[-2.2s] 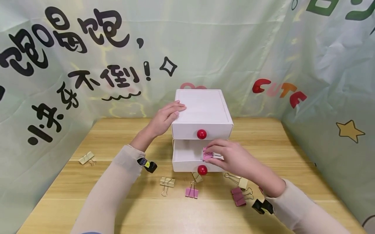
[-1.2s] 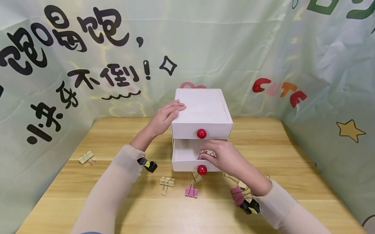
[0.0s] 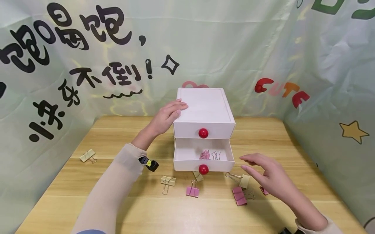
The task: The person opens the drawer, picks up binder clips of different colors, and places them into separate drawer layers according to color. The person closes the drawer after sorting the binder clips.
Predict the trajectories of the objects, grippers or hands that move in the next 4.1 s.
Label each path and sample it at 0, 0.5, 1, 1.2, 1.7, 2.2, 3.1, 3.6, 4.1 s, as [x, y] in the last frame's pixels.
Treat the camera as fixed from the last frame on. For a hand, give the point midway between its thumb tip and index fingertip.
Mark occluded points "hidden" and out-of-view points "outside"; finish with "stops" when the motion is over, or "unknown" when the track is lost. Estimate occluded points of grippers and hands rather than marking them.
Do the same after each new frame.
pink binder clip: [239, 196] [239, 196] [239, 196] [239, 196] [241, 197] [243, 198] [245, 174] [238, 160] [225, 148]
right hand: [244, 165] [250, 178] [252, 190] [251, 194] [251, 196] [252, 193] [257, 169] [250, 154] [236, 142]

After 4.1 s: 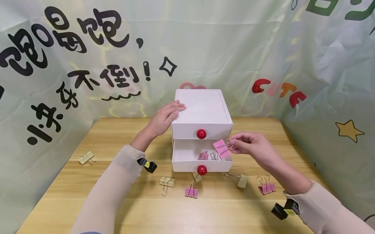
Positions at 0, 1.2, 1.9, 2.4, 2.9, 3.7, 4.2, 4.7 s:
pink binder clip: [222, 149] [215, 154] [208, 147] [206, 152] stops
right hand: [234, 143] [221, 145] [222, 141] [221, 144] [233, 149] [257, 165] [263, 171] [267, 182]

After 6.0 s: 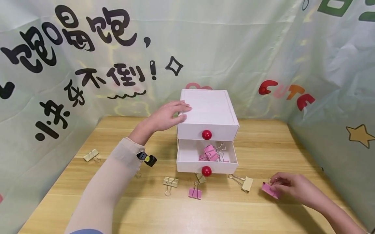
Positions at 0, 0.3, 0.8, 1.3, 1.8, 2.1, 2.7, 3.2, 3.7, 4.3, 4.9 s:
pink binder clip: [270, 190] [263, 184] [248, 172] [225, 160] [204, 151] [196, 152] [188, 158] stops
right hand: [275, 188] [269, 179] [254, 168] [232, 154] [211, 147] [202, 148] [199, 150] [205, 149] [219, 141] [231, 127] [228, 119]

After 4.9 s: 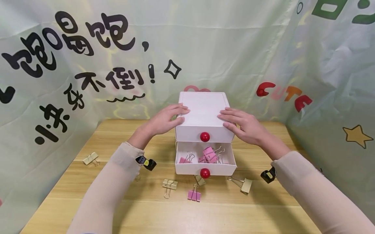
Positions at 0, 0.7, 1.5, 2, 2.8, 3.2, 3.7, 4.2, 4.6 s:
pink binder clip: [194, 196] [194, 196] [194, 196] [194, 196] [194, 196] [194, 197] [194, 200] [191, 203] [191, 205]
left hand: [190, 114] [188, 117] [188, 154] [195, 181] [201, 204] [201, 204] [199, 201] [198, 207] [198, 207]

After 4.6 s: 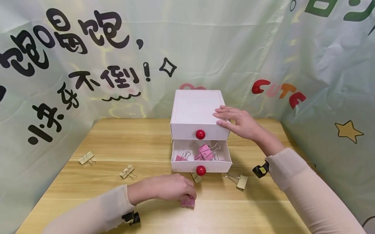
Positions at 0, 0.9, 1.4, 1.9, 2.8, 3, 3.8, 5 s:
pink binder clip: [187, 202] [194, 173] [195, 151] [194, 155] stops
left hand: [195, 204] [198, 170] [198, 148] [199, 150] [189, 151] [184, 151] [141, 145] [160, 167]

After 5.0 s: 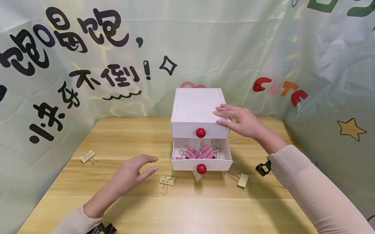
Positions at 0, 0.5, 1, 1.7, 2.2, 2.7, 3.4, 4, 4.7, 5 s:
white drawer with red knob: [202, 159] [202, 159] [202, 159] [202, 159] [201, 152] [201, 147] [200, 145] stops
left hand: [160, 166] [190, 183] [203, 183] [209, 172] [206, 162] [206, 155] [204, 152] [204, 151] [204, 154] [205, 163]

